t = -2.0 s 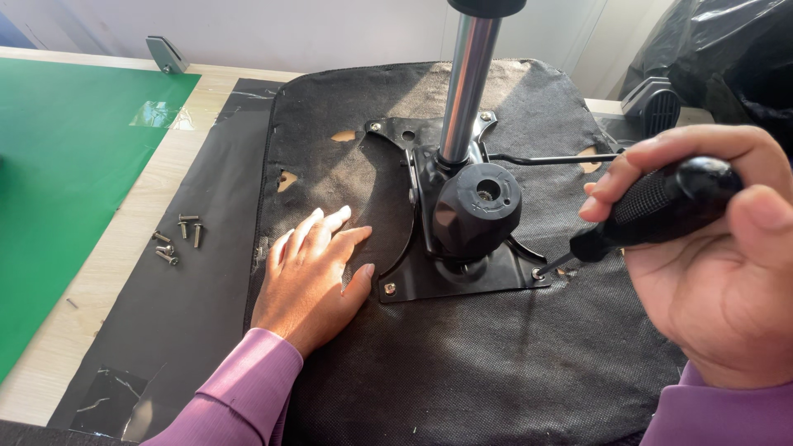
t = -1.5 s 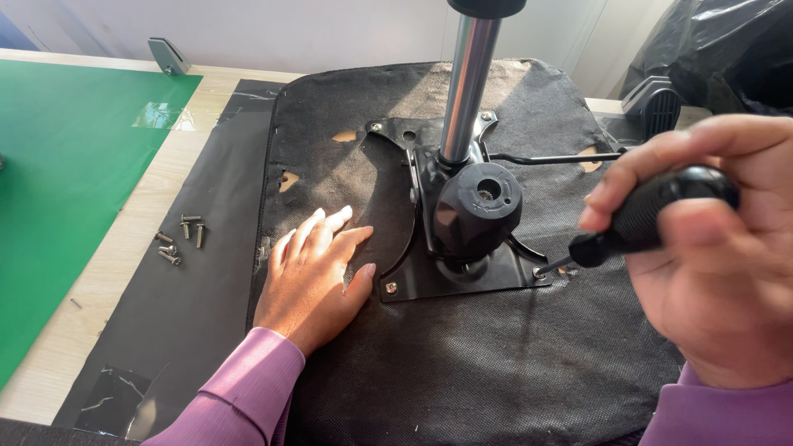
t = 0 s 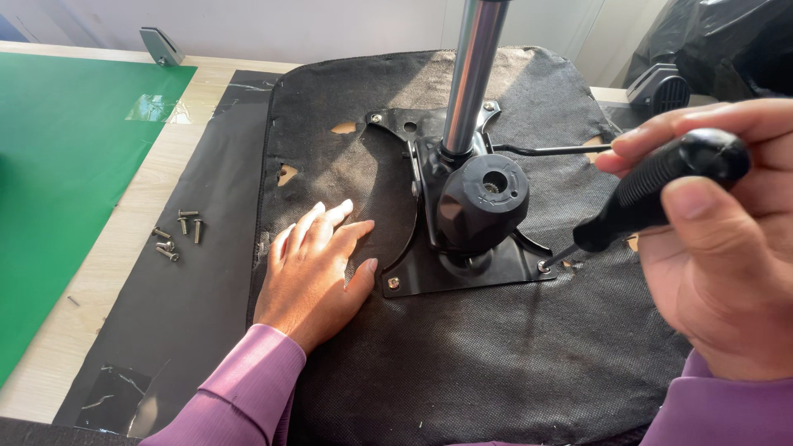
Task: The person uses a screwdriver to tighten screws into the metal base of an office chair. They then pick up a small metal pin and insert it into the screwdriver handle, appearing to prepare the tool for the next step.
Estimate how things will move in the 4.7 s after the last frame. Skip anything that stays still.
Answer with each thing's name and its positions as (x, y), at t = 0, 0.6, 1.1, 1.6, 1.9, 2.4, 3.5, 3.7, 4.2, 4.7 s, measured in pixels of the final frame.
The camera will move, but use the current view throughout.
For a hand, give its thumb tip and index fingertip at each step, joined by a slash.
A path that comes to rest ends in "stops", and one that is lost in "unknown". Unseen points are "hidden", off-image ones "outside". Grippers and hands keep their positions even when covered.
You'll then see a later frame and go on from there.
black-handled screwdriver: (647, 198) (650, 201) (646, 199) (648, 196) (658, 198) (658, 198) (676, 197) (642, 215) (624, 237) (625, 229)
silver screw: (197, 230) (197, 230) (197, 230) (197, 230) (197, 230) (197, 230) (197, 230) (197, 230) (209, 226) (221, 221)
left hand: (372, 264)/(364, 223) (371, 264)/(364, 222) (370, 264)/(363, 222) (368, 265)/(363, 223) (369, 265)/(363, 223) (369, 265)/(362, 222) (286, 230)/(284, 213) (225, 221)/(212, 197) (212, 237)/(211, 212) (218, 229)/(213, 205)
right hand: (680, 186)/(690, 153) (690, 195)/(685, 167) (689, 186)/(694, 154) (708, 175)/(681, 146) (720, 186)/(689, 136) (669, 185)/(701, 145) (686, 215)/(719, 180) (648, 235)/(686, 202) (639, 256)/(655, 229) (642, 255)/(650, 224)

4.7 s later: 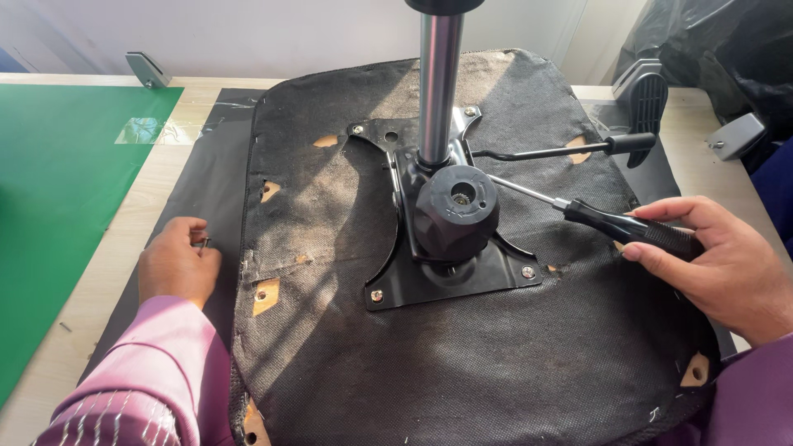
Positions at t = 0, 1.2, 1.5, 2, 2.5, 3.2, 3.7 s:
silver screw: (202, 244) (254, 288) (257, 284) (204, 271) (201, 316) stops
silver screw: (165, 255) (165, 255) (165, 255) (165, 255) (165, 255) (148, 270) hidden
left hand: (208, 248)/(202, 224) (264, 295)/(230, 251) (274, 285)/(251, 278) (216, 270)/(188, 260) (186, 261)/(176, 244) (183, 255)/(175, 254) (223, 330)/(227, 329)

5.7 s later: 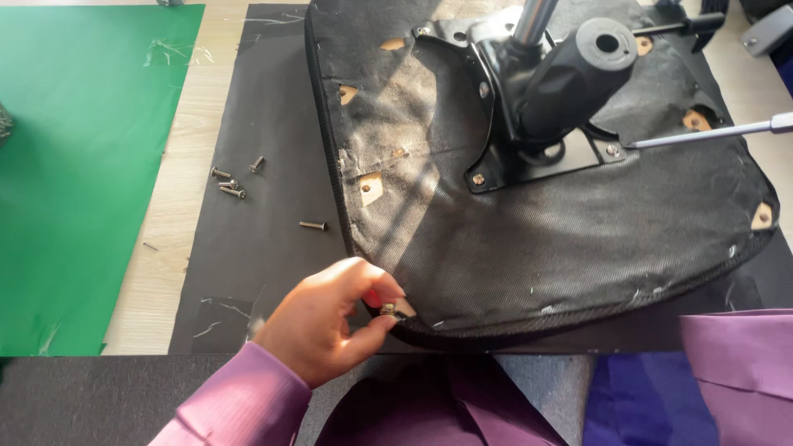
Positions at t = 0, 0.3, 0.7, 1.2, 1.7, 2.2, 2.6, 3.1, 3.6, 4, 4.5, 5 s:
black-handled screwdriver: hidden (727, 169) (690, 243) (531, 281) (488, 282) (410, 246) (396, 310) (385, 344) (376, 370) (408, 349) (391, 365) (394, 334)
silver screw: (390, 308) (394, 286) (392, 287) (393, 283) (392, 280) (394, 279) (401, 292) (399, 298) (399, 302) (397, 300) (393, 300) hidden
left hand: (392, 321)/(392, 300) (401, 299)/(395, 279) (395, 299)/(395, 253) (393, 299)/(376, 234) (394, 294)/(383, 239) (395, 291)/(385, 243) (408, 306)/(404, 285) (408, 309)/(405, 293) (406, 312)/(403, 295) (410, 313)/(405, 292) (408, 330)/(408, 292) (434, 349)/(411, 247)

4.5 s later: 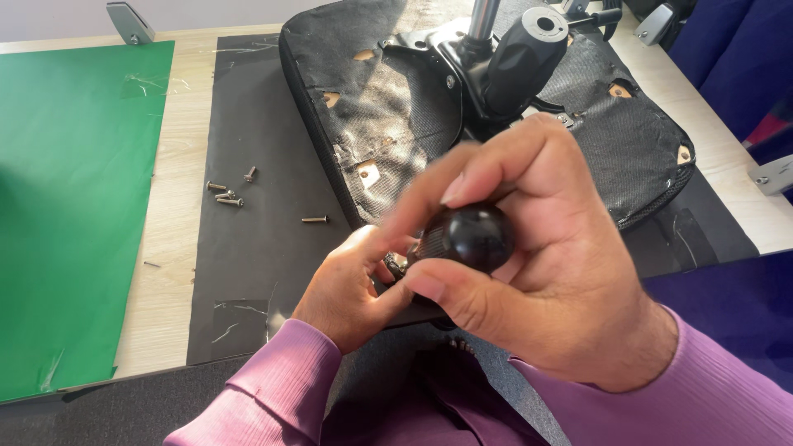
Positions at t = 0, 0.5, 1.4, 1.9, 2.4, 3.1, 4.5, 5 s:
black-handled screwdriver: (458, 240) (437, 245) (462, 213) (437, 247) (449, 230) (468, 228) (471, 226) (447, 225)
left hand: (420, 285)/(410, 255) (461, 267)/(419, 189) (463, 269)/(434, 196) (468, 274)/(432, 208) (478, 265)/(445, 200) (480, 262)/(443, 203) (467, 276)/(439, 203) (468, 280)/(431, 192)
right hand: (434, 286)/(464, 199) (405, 305)/(426, 199) (480, 258)/(461, 153) (436, 292)/(440, 169) (430, 281)/(450, 166) (469, 281)/(475, 180) (460, 276)/(447, 179) (449, 261)/(426, 173)

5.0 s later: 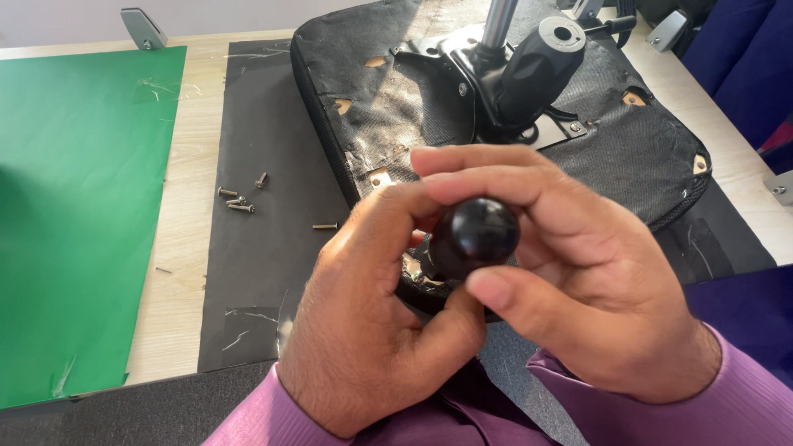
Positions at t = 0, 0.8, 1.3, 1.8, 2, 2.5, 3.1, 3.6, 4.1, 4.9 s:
black-handled screwdriver: (468, 240) (473, 235) (470, 246) (472, 233) (471, 244) (475, 242) (487, 242) (481, 234) (474, 245) (494, 257)
left hand: (487, 295)/(452, 208) (485, 294)/(442, 192) (490, 296)/(442, 192) (485, 288)/(445, 197) (484, 298)/(450, 208) (491, 288)/(446, 202) (490, 298)/(462, 205) (491, 286)/(458, 194) (497, 283)/(451, 209) (502, 305)/(459, 217)
right hand: (472, 278)/(448, 189) (466, 270)/(462, 176) (451, 294)/(461, 174) (469, 282)/(458, 175) (443, 298)/(452, 177) (478, 288)/(457, 189) (459, 290)/(475, 175) (456, 291)/(493, 167) (502, 284)/(498, 196) (516, 286)/(482, 192)

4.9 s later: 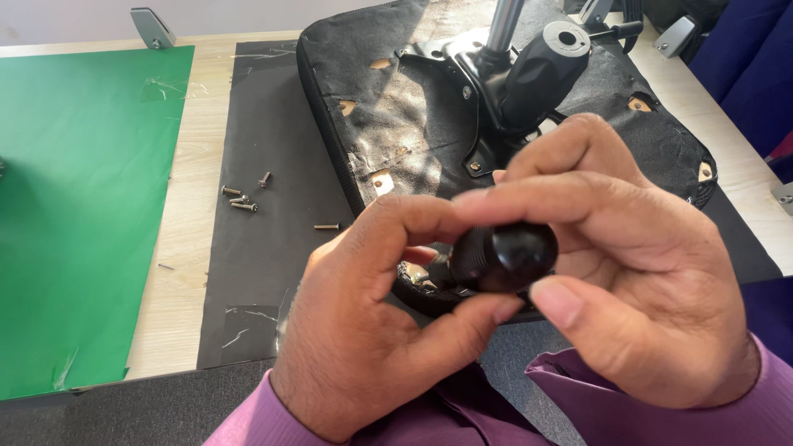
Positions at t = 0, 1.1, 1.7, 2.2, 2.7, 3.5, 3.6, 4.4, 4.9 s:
black-handled screwdriver: (496, 258) (487, 239) (474, 232) (485, 231) (479, 229) (478, 238) (484, 244) (480, 236) (480, 238)
left hand: (503, 306)/(461, 218) (483, 289)/(446, 180) (484, 291)/(444, 188) (491, 300)/(436, 178) (486, 295)/(429, 179) (479, 292)/(430, 176) (487, 302)/(446, 200) (482, 297)/(416, 159) (483, 302)/(433, 188)
right hand: (517, 287)/(484, 192) (511, 278)/(547, 180) (487, 289)/(491, 180) (487, 281)/(491, 180) (503, 280)/(519, 170) (502, 289)/(521, 191) (476, 300)/(493, 189) (501, 289)/(493, 185) (481, 306)/(489, 195)

